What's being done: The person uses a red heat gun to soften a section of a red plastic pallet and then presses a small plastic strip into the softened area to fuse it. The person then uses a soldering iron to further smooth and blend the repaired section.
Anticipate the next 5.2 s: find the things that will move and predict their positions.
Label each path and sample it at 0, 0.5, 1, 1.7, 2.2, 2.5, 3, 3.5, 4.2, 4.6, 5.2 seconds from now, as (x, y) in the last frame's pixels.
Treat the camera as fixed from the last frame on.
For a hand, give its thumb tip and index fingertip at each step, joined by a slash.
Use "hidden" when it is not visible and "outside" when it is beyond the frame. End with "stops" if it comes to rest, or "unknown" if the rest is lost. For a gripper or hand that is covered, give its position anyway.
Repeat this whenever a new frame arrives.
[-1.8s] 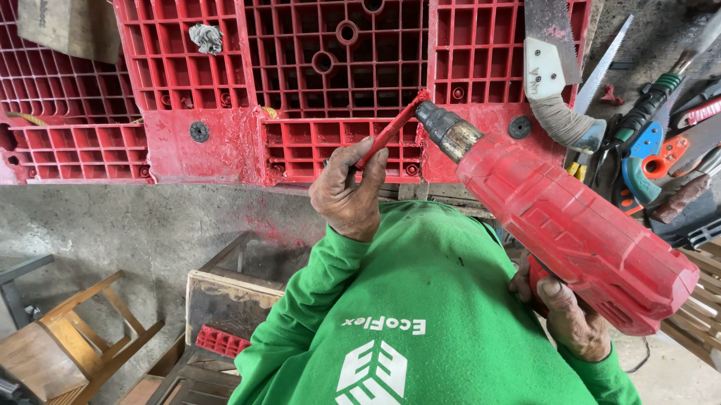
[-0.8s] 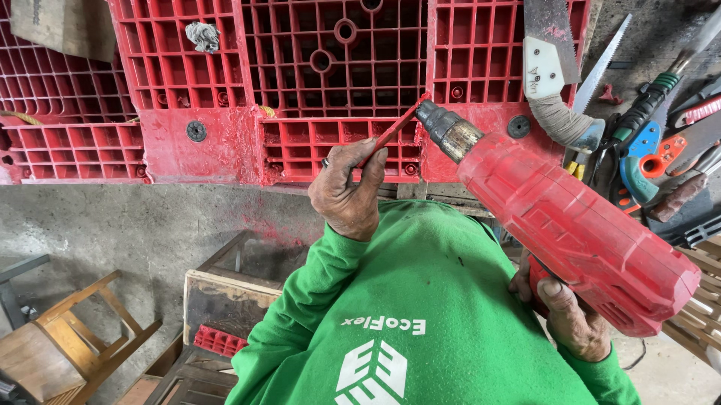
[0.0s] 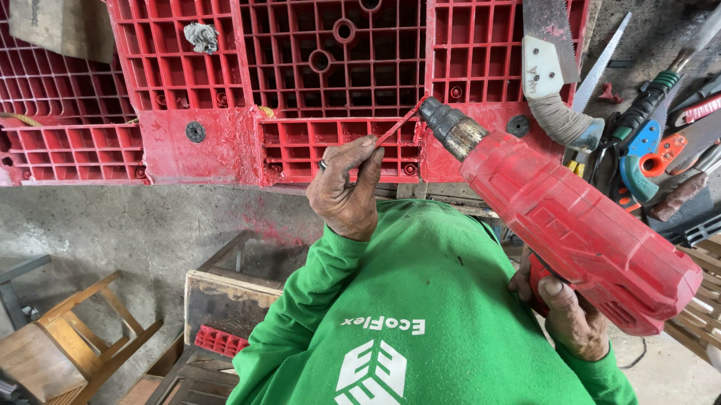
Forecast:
red heat gun: (562, 218) (563, 219) (550, 222) (549, 221) (549, 221) (549, 222) (557, 221) (550, 227) (544, 218) (527, 211) (515, 199)
red plastic strip: (395, 127) (396, 126) (389, 129) (390, 128) (390, 128) (391, 128) (390, 130) (386, 129) (386, 114) (381, 102) (402, 85)
left hand: (380, 153)/(371, 149) (382, 151)/(372, 145) (383, 152)/(372, 138) (385, 152)/(373, 136) (385, 151)/(373, 137) (385, 152)/(372, 141) (380, 154)/(369, 142) (380, 154)/(364, 137) (359, 139)/(361, 132) (356, 127)/(362, 122) (384, 105)/(384, 95)
right hand: (551, 281)/(532, 246) (551, 284)/(533, 245) (542, 286)/(526, 260) (542, 286)/(526, 255) (543, 287)/(528, 253) (543, 286)/(528, 251) (548, 286)/(533, 248) (541, 289)/(524, 264) (531, 281)/(519, 248) (515, 272)/(503, 242) (497, 248)/(492, 220)

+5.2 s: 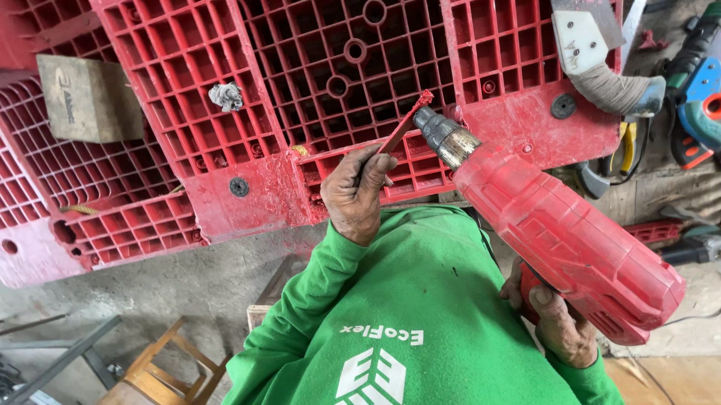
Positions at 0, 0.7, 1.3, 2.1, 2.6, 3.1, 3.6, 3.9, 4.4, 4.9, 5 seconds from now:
red heat gun: (551, 230) (565, 219) (542, 222) (549, 228) (554, 210) (552, 202) (548, 199) (533, 201) (597, 199) (581, 206) (577, 206)
red plastic strip: (400, 130) (409, 114) (406, 110) (427, 111) (409, 113) (400, 110) (392, 103) (395, 104) (428, 103) (430, 118) (429, 120)
left hand: (386, 158)/(384, 143) (393, 139)/(391, 125) (391, 136)/(392, 122) (410, 141)/(409, 122) (394, 140)/(391, 124) (388, 137)/(381, 119) (379, 130)/(375, 113) (385, 133)/(380, 113) (411, 133)/(410, 114) (411, 140)/(413, 127) (412, 140)/(414, 127)
right hand: (541, 294)/(529, 251) (543, 282)/(536, 236) (528, 283)/(521, 242) (530, 288)/(525, 244) (538, 272)/(533, 232) (538, 265)/(531, 225) (537, 262)/(532, 219) (527, 263)/(518, 227) (569, 266)/(569, 236) (566, 277)/(564, 239) (564, 275)/(561, 236)

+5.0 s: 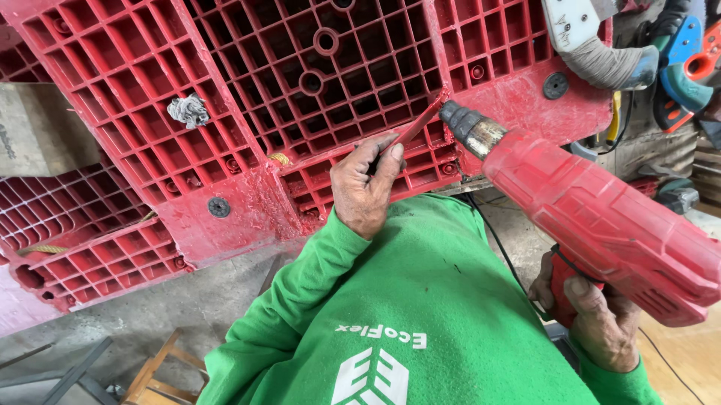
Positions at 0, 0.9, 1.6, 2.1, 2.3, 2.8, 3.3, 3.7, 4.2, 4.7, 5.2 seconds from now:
red heat gun: (586, 208) outside outside outside outside outside outside outside stops
red plastic strip: (416, 125) (481, 119) (709, 202) outside outside outside outside outside (709, 227) (589, 162) (616, 154)
soldering iron with green and black handle: (670, 17) (670, 17) (670, 17) (670, 17) (670, 17) (670, 17) (670, 17) (670, 17) (670, 17) (710, 100) outside
left hand: (400, 150)/(400, 134) (464, 152)/(462, 132) (674, 211)/(674, 203) outside outside outside outside outside (699, 249)/(695, 239) (578, 187)/(573, 176) (604, 166)/(600, 158)
right hand: (578, 285)/(570, 237) (612, 319)/(578, 273) (657, 300)/(690, 297) (648, 272)/(684, 280) (689, 264)/outside outside (699, 215)/outside (689, 225)/outside outside unknown

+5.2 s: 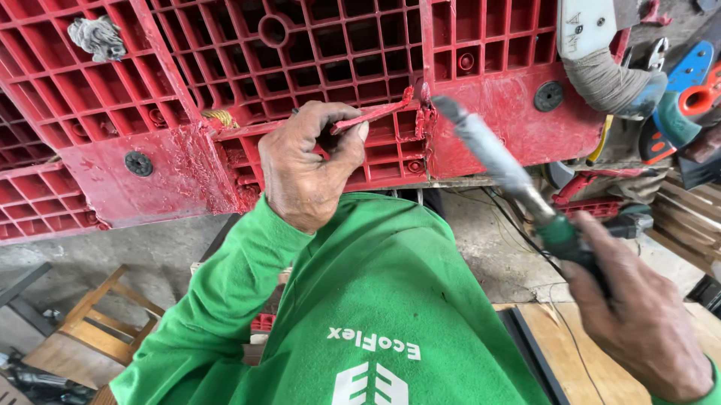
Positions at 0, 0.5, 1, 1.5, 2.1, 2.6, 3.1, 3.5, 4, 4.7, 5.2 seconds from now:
red plastic strip: (374, 114) (379, 103) (389, 77) (415, 75) (423, 61) (418, 65) (410, 70) (407, 66) (415, 62) (408, 57) (409, 61)
soldering iron with green and black handle: (558, 233) (524, 188) (523, 203) (661, 161) (701, 156) (673, 117) (582, 54) (544, 53) outside (619, 12) outside
left hand: (361, 127)/(353, 116) (376, 116)/(368, 97) (386, 92)/(381, 74) (407, 94)/(403, 70) (427, 95)/(425, 60) (437, 109)/(431, 71) (433, 109)/(429, 79) (427, 106)/(424, 78) (424, 110)/(427, 74) (421, 101)/(421, 66) (420, 104)/(420, 68)
right hand: (571, 267)/(585, 213) (547, 256)/(537, 184) (538, 287)/(539, 214) (680, 263)/(639, 272) (720, 237)/(650, 199) outside/(707, 118) (647, 140)/(589, 64) (670, 104)/(549, 68) (649, 19)/outside outside outside

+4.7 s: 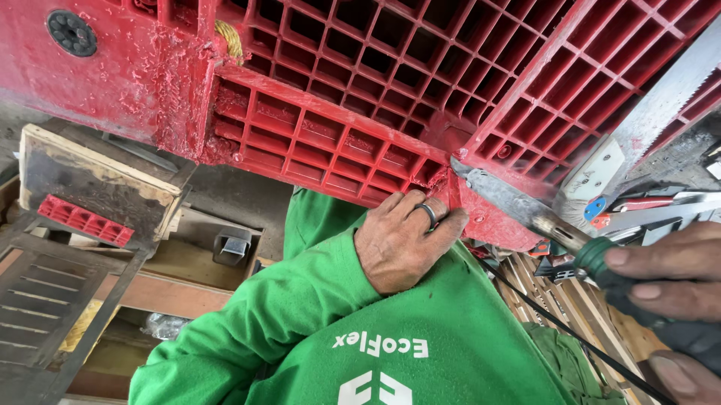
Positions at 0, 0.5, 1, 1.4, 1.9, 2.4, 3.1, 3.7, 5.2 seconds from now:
red plastic strip: (453, 191) (451, 193) (451, 192) (450, 189) (448, 191) (447, 194) (448, 202) (441, 221) (412, 217)
soldering iron with green and black handle: (595, 258) (575, 243) (565, 218) (576, 196) (541, 183) (553, 192) (582, 214) (546, 337) (508, 336)
left hand: (440, 239)/(459, 213) (437, 240)/(458, 213) (440, 239)/(459, 214) (440, 240)/(458, 212) (437, 242)/(454, 214) (439, 241)/(453, 214) (434, 250)/(450, 221) (431, 261)/(443, 239) (412, 225)/(406, 232)
right hand: (643, 341)/(642, 294) (621, 333)/(625, 285) (625, 282)/(623, 234) (646, 239)/(634, 204) (593, 211)/(572, 180) (616, 218)/(607, 193) (665, 258)/(657, 225) (544, 401)/(568, 373) (513, 390)/(514, 394)

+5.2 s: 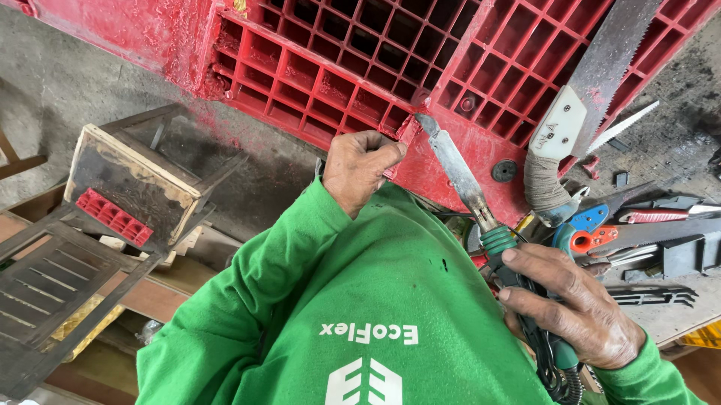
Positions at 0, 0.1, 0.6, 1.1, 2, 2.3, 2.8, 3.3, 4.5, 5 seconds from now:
red plastic strip: (403, 139) (403, 140) (403, 139) (405, 136) (389, 23) (432, 1) (443, 10) (445, 4) outside outside
soldering iron with green and black handle: (498, 242) (496, 243) (491, 241) (490, 241) (475, 266) (456, 273) (423, 266) (425, 254) (432, 248) (438, 240)
left hand: (403, 146)/(398, 159) (403, 146)/(399, 158) (401, 146)/(399, 157) (403, 148)/(400, 158) (381, 44)/(369, 42) (421, 18)/(404, 16) (431, 24)/(414, 24) (418, 22)/(416, 14) (375, 81)/(379, 53) (422, 84)/(422, 65)
right hand: (507, 313)/(506, 292) (508, 315)/(503, 292) (508, 312)/(496, 287) (511, 311)/(498, 286) (461, 316)/(478, 309) (428, 316)/(457, 321) (389, 302)/(407, 309) (389, 288)/(411, 291) (422, 279)/(447, 248) (423, 270)/(454, 236)

